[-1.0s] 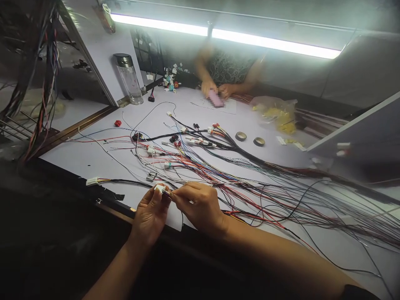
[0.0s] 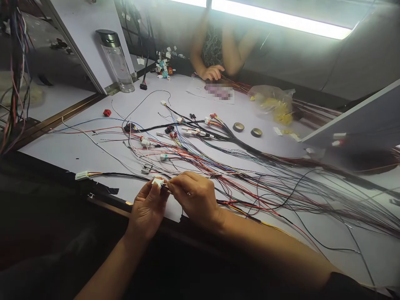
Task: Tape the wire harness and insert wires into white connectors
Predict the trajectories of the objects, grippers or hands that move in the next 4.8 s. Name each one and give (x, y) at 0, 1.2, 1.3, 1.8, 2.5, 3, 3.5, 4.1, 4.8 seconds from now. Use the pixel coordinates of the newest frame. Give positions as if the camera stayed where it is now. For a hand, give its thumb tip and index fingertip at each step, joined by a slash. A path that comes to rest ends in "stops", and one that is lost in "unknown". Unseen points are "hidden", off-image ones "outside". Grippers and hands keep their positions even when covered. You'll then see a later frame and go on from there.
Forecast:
right hand: (170, 184)/(168, 187) (181, 186)/(180, 190) (182, 184)/(181, 190) (178, 183)/(178, 191) (178, 189)/(175, 192) (172, 191)/(173, 195) (166, 189)/(169, 193) stops

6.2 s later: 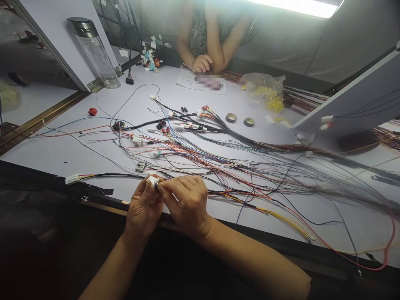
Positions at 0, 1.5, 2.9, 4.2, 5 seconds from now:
thin white wire: (204, 182) (207, 177) (205, 177) (208, 193) (161, 190)
right hand: (162, 186)/(162, 189) (167, 187)/(168, 193) (165, 187)/(164, 190) (162, 187)/(160, 188) (161, 199)/(164, 195)

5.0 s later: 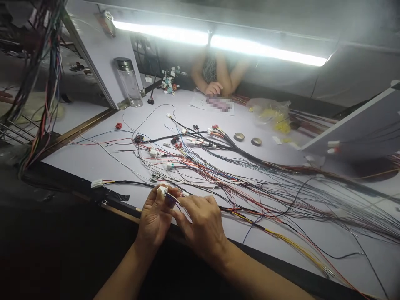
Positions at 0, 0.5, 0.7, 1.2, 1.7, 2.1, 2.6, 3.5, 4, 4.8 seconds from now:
small white connector with wires: (163, 191) (159, 187) (158, 183) (160, 187) (159, 194) (166, 196) (166, 196) (173, 200) (169, 197) (173, 198)
thin white wire: (175, 199) (175, 197) (174, 197) (169, 196) (178, 195) (179, 201) (188, 210) stops
left hand: (163, 193)/(164, 187) (161, 186)/(161, 185) (158, 184)/(158, 180) (162, 187)/(161, 183) (158, 195)/(158, 191) (165, 197)/(166, 193) (166, 197)/(168, 193) (175, 204)/(175, 195) (170, 198)/(169, 193) (174, 198)/(171, 192)
right hand: (175, 208)/(177, 205) (185, 208)/(190, 218) (186, 207)/(191, 216) (173, 206)/(177, 195) (181, 196)/(181, 202) (181, 202)/(180, 206) (190, 209)/(188, 217) (188, 214)/(185, 213) (195, 213)/(193, 219) (193, 213)/(194, 220)

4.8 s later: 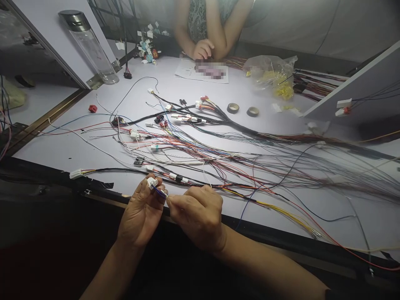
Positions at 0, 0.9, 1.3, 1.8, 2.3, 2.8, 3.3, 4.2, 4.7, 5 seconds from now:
small white connector with wires: (152, 183) (161, 190) (159, 189) (158, 188) (159, 187) (161, 185) (160, 183) (164, 186) stops
thin white wire: (167, 196) (168, 190) (167, 190) (166, 187) stops
left hand: (152, 184)/(151, 177) (159, 189)/(157, 182) (156, 188)/(155, 181) (158, 187)/(156, 182) (157, 186)/(155, 181) (161, 186)/(158, 180) (157, 183)/(156, 178) (163, 184)/(161, 181) stops
right hand: (172, 197)/(174, 203) (170, 192)/(168, 198) (170, 192)/(168, 194) (168, 189)/(166, 192) (169, 188)/(167, 190) (171, 188)/(167, 189) (178, 188)/(175, 188) (175, 193)/(174, 193) (173, 188)/(173, 190) (171, 189)/(169, 189)

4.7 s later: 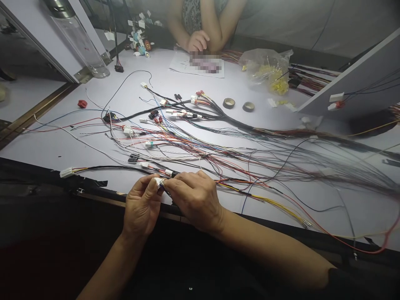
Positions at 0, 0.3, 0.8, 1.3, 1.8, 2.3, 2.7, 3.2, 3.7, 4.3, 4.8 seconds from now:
small white connector with wires: (159, 182) (158, 182) (159, 182) (158, 181) (154, 182) (155, 185) (157, 186) (150, 182) (150, 182) (149, 183) (154, 184)
thin white wire: (165, 184) (164, 183) (165, 183) (165, 181) (172, 181) (169, 180) (171, 183) (173, 188) (163, 187) stops
left hand: (156, 181)/(156, 178) (156, 182)/(156, 178) (156, 181)/(156, 177) (157, 180)/(156, 176) (151, 182)/(152, 177) (152, 185)/(153, 179) (154, 186)/(156, 181) (146, 182)/(148, 178) (148, 184)/(148, 176) (148, 179)/(150, 176) (153, 181)/(152, 177)
right hand: (168, 185)/(168, 186) (167, 185)/(164, 186) (168, 184)/(166, 186) (166, 184)/(164, 185) (177, 183)/(173, 187) (173, 183)/(169, 178) (175, 184)/(173, 187) (179, 189)/(175, 194) (171, 190)/(170, 195) stops

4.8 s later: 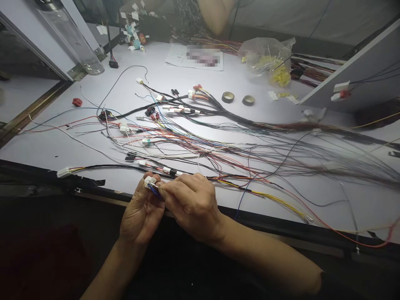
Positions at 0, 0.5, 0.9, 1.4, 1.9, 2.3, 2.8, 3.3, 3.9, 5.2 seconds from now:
small white connector with wires: (150, 182) (152, 185) (155, 187) (157, 187) (159, 183) (159, 182) (160, 182) stops
thin white wire: (159, 186) (160, 187) (162, 189) (164, 187) (167, 184) (166, 182) (167, 182) stops
left hand: (150, 180)/(148, 176) (150, 187)/(149, 177) (154, 188)/(151, 178) (155, 188)/(152, 179) (157, 185)/(154, 177) (159, 183)/(154, 176) stops
right hand: (164, 190)/(163, 194) (165, 191)/(164, 195) (166, 190)/(165, 196) (166, 188)/(166, 193) (169, 188)/(168, 184) (167, 184)/(166, 185) (170, 183)/(168, 184) (169, 183)/(166, 183) (169, 182)/(167, 182) (171, 182)/(169, 182)

